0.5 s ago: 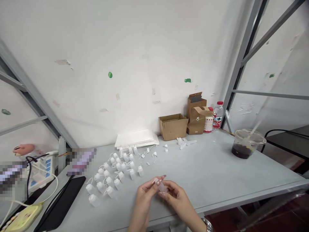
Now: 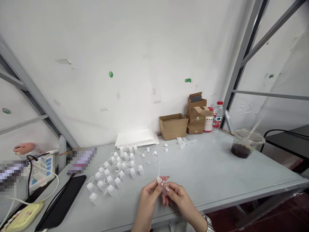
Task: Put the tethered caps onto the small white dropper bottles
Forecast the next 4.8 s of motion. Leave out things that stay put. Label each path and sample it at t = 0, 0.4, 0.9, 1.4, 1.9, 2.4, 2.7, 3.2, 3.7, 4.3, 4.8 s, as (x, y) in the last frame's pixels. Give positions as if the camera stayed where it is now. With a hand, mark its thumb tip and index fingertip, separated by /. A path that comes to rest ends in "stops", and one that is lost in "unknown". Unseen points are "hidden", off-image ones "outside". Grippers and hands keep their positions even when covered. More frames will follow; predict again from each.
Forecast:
small white dropper bottle with tether: (163, 186) (162, 186) (162, 185) (163, 187) (163, 186) (162, 185) (161, 185) (148, 180) (146, 184) (149, 187) (147, 196)
small white cap: (166, 150) (166, 150) (166, 150) (166, 150) (166, 150) (166, 150) (166, 150) (166, 150) (167, 150) (147, 183) (147, 194)
left hand: (163, 181)/(167, 177) (159, 179)/(163, 177) (159, 177)/(164, 175) (161, 182)/(166, 180) (160, 179)/(165, 176) (158, 178)/(162, 175) (156, 178)/(161, 175) (150, 180)/(148, 170) (148, 187)/(152, 181) (149, 193)/(155, 185) (144, 206)/(133, 186)
right hand: (164, 187)/(162, 195) (160, 191)/(158, 188) (165, 184)/(159, 191) (165, 188)/(162, 196) (165, 185)/(162, 196) (164, 186)/(161, 189) (164, 186)/(161, 192) (164, 170)/(162, 172) (164, 149)/(164, 147) (149, 182)/(147, 182) (149, 191)/(146, 191)

